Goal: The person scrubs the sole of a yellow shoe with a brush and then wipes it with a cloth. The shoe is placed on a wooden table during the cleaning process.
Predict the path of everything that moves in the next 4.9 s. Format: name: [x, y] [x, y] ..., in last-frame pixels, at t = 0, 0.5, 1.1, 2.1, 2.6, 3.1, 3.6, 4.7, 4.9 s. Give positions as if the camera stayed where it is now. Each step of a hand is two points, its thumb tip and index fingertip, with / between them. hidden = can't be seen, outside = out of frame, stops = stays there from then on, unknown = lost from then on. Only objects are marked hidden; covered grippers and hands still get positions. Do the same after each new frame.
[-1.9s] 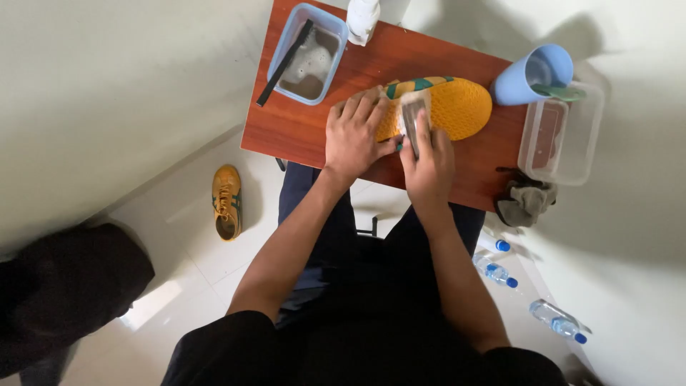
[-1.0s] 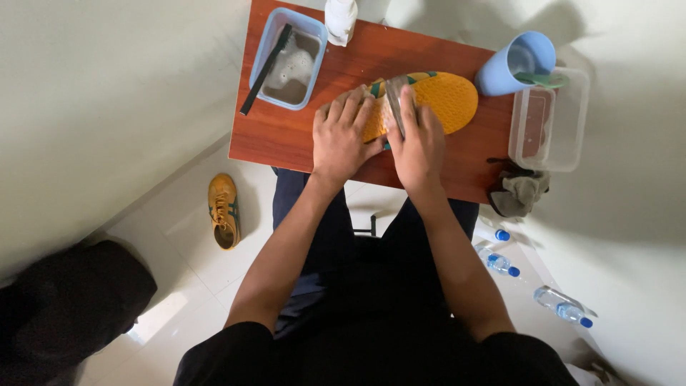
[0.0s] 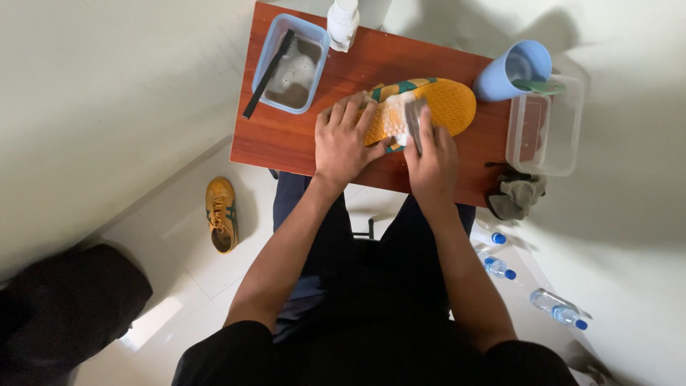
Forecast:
wooden scrubbing brush: [418, 122] [417, 137] [401, 141] [400, 137] [393, 118] [387, 100] [391, 111] [409, 110] [405, 116]
right hand: [410, 137]/[426, 106] [409, 150]/[424, 120] [394, 155]/[406, 125] [392, 152]/[403, 123] [387, 132]/[397, 100] [384, 116]/[390, 84] [384, 123]/[395, 94] [402, 126]/[414, 95] [395, 131]/[408, 99]

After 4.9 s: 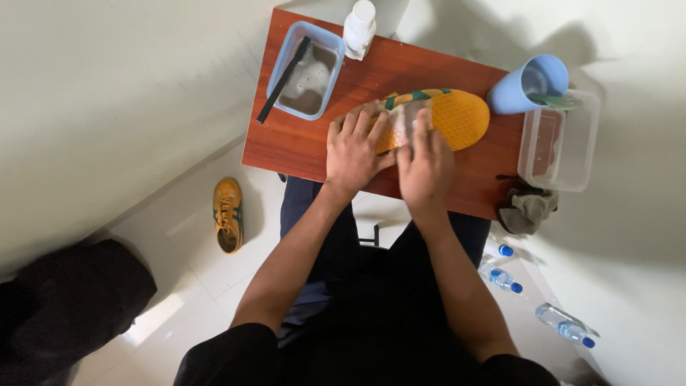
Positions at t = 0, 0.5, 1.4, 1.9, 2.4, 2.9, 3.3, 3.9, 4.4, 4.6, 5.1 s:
wooden scrubbing brush: [417, 125] [400, 131] [401, 132] [422, 120] [400, 112] [403, 114] [415, 148] [421, 137] [426, 150] [425, 116] [430, 134]
right hand: [407, 140]/[421, 109] [394, 145]/[404, 116] [396, 147]/[405, 118] [414, 133]/[427, 105] [394, 127]/[405, 97] [398, 128]/[410, 97] [405, 160]/[418, 131] [414, 150]/[427, 120] [417, 164]/[433, 135] [418, 130]/[433, 100] [421, 150]/[439, 120]

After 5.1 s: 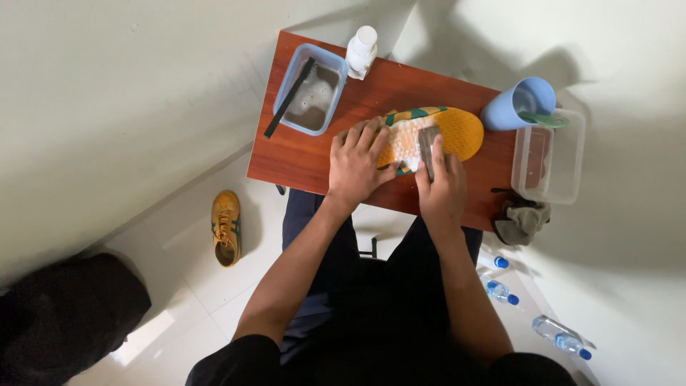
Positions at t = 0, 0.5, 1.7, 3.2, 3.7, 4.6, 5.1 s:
wooden scrubbing brush: [430, 149] [428, 156] [426, 131] [396, 152] [423, 138] [422, 141] [393, 147]
right hand: [421, 164]/[438, 136] [421, 170]/[436, 142] [419, 147]/[435, 118] [390, 166]/[400, 139] [412, 154]/[427, 126] [411, 156]/[429, 127] [387, 159]/[396, 134]

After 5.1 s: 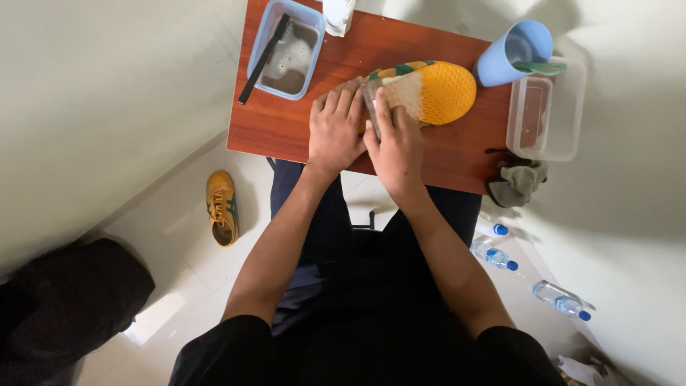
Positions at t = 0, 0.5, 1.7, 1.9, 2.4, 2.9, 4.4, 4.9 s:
wooden scrubbing brush: [376, 106] [378, 107] [412, 93] [383, 105] [389, 121] [386, 116] [389, 118] [387, 128]
yellow shoe with green stripes: [408, 95] [409, 95] [403, 100] [407, 100] [407, 106] [407, 109] stops
left hand: [375, 120]/[364, 87] [383, 121]/[363, 88] [381, 128]/[363, 90] [383, 128]/[366, 90] [376, 133]/[363, 94] [377, 139]/[365, 95] [375, 140]/[365, 101] [376, 139]/[364, 101]
right hand: [371, 120]/[378, 91] [374, 123]/[383, 93] [405, 109]/[418, 77] [378, 122]/[388, 90] [383, 137]/[394, 106] [380, 132]/[393, 99] [384, 135]/[396, 100] [382, 142]/[393, 111]

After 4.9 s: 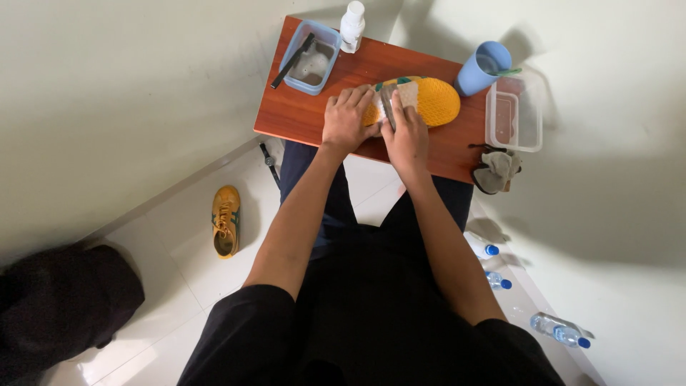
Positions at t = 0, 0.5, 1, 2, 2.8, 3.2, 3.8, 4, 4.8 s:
wooden scrubbing brush: [390, 106] [396, 118] [393, 116] [396, 89] [404, 103] [406, 87] [435, 102] [411, 100] [414, 131]
right hand: [386, 120]/[395, 91] [389, 133]/[400, 104] [387, 130]/[397, 103] [391, 102]/[400, 73] [398, 119]/[411, 89] [400, 101]/[412, 72] [427, 116]/[446, 90] [406, 118]/[417, 90] [402, 141]/[426, 127]

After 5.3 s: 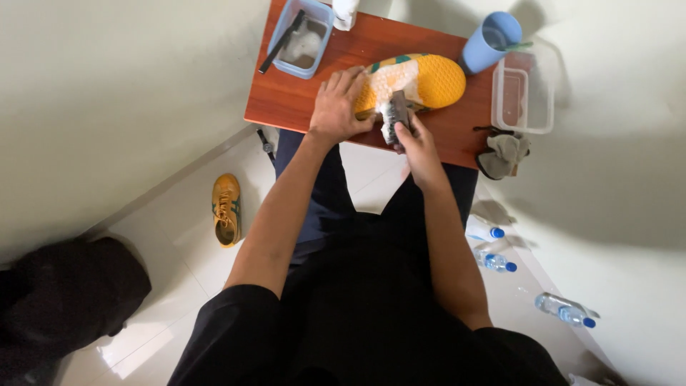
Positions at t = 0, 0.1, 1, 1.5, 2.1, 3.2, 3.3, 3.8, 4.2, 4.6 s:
wooden scrubbing brush: [398, 120] [407, 118] [400, 65] [407, 89] [408, 79] [388, 80] [386, 71] [411, 102] [399, 68] [405, 103]
right hand: [395, 123]/[398, 105] [408, 125]/[406, 105] [394, 79]/[412, 52] [401, 103]/[421, 76] [402, 93]/[422, 65] [385, 97]/[399, 68] [384, 88]/[397, 57] [405, 118]/[424, 90] [393, 83]/[410, 54] [400, 117]/[417, 90]

